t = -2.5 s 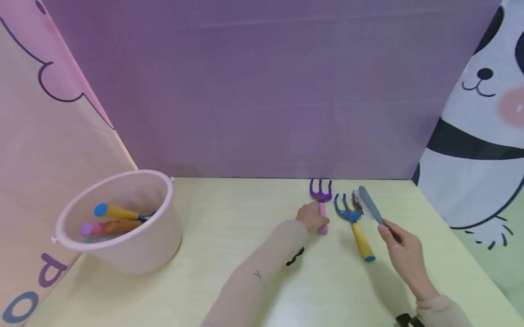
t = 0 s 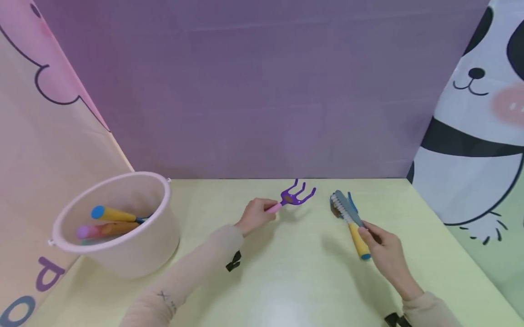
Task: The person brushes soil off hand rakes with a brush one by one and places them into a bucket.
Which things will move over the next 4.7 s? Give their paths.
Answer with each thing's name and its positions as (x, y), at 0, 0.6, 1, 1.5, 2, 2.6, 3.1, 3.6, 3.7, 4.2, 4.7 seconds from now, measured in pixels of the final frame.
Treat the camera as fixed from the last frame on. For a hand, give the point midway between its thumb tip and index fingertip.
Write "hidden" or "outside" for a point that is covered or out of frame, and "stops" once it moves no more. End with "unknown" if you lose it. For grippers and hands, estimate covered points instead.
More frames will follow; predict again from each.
purple hand rake with pink handle: (282, 204) (276, 222) (276, 226) (276, 230) (279, 235) (277, 230) (276, 229) (282, 232) (283, 232) (278, 230) (276, 230)
gray cleaning brush: (358, 222) (325, 220) (311, 224) (306, 232) (314, 233) (318, 217) (307, 232) (313, 231) (313, 231) (311, 226) (310, 224)
left hand: (280, 209) (271, 228) (271, 231) (271, 234) (273, 239) (271, 235) (271, 234) (278, 236) (278, 236) (274, 235) (272, 235)
right hand: (361, 224) (327, 225) (315, 227) (310, 232) (320, 234) (320, 223) (311, 233) (319, 230) (319, 229) (315, 229) (314, 229)

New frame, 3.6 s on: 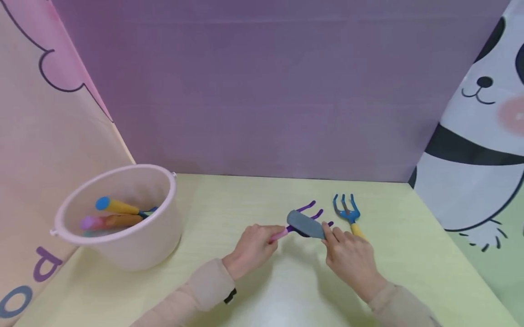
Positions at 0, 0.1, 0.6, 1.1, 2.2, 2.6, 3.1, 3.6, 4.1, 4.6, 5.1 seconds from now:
purple hand rake with pink handle: (287, 231) (288, 231) (283, 229) (281, 229) (263, 211) (258, 211) (254, 217) (253, 219) (253, 217) (248, 218) (247, 227)
gray cleaning brush: (318, 232) (318, 231) (316, 226) (315, 224) (326, 215) (333, 220) (335, 223) (333, 225) stops
left hand: (282, 235) (283, 235) (279, 234) (277, 234) (260, 218) (256, 216) (251, 222) (250, 225) (249, 223) (244, 226) (240, 234)
right hand: (325, 230) (325, 229) (320, 230) (319, 229) (330, 220) (335, 226) (340, 228) stops

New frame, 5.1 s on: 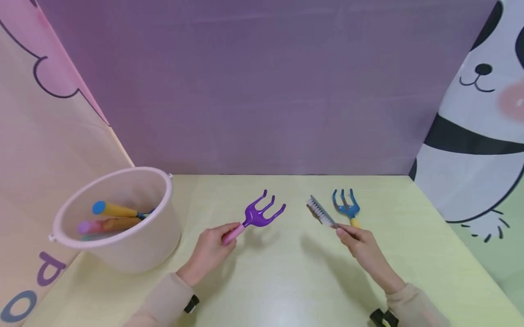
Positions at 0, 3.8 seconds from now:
purple hand rake with pink handle: (244, 225) (102, 218)
left hand: (237, 233) (163, 193)

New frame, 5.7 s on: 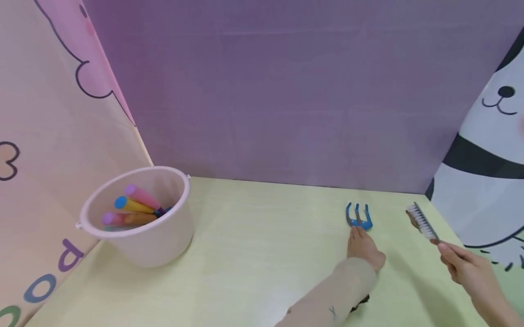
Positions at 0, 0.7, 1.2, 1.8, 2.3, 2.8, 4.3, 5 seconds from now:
blue hand rake with yellow handle: (359, 228) (358, 228) (354, 231) (335, 224) (295, 220) (277, 221) (277, 236) (278, 234)
gray cleaning brush: (432, 237) (430, 240) (427, 240) (412, 239) (387, 233) (359, 231) (315, 227) (306, 225)
left hand: (372, 238) (364, 237) (356, 235) (337, 228) (297, 223) (277, 224) (276, 242) (277, 240)
right hand: (436, 242) (433, 244) (428, 244) (415, 245) (391, 237) (362, 233) (319, 230) (310, 230)

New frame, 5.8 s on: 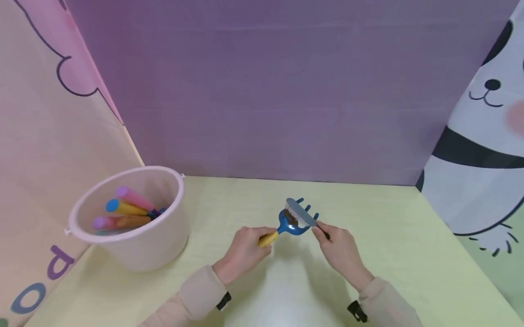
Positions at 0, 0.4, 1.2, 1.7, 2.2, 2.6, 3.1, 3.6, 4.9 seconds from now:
blue hand rake with yellow handle: (277, 233) (269, 231) (274, 237) (276, 236) (279, 233) (277, 231) (276, 234) (268, 231) (264, 216)
gray cleaning brush: (312, 222) (311, 233) (307, 221) (311, 230) (311, 226) (316, 221) (316, 222) (336, 211) (338, 217)
left hand: (274, 237) (268, 236) (272, 243) (273, 242) (276, 239) (274, 237) (273, 240) (267, 237) (264, 221)
right hand: (315, 226) (314, 234) (311, 223) (314, 233) (316, 228) (318, 225) (319, 225) (338, 215) (340, 221)

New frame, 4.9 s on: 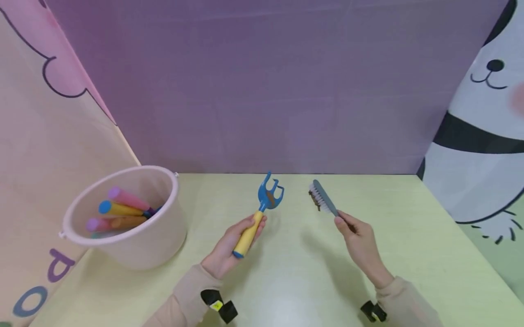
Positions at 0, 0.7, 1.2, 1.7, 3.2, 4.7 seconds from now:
blue hand rake with yellow handle: (260, 213) (272, 217) (279, 212) (277, 205) (277, 207) (262, 207)
gray cleaning brush: (334, 211) (308, 213) (308, 206) (307, 202) (308, 208) (324, 207)
left hand: (259, 217) (270, 220) (280, 216) (279, 209) (278, 209) (263, 211)
right hand: (337, 215) (312, 216) (308, 209) (308, 202) (310, 208) (325, 209)

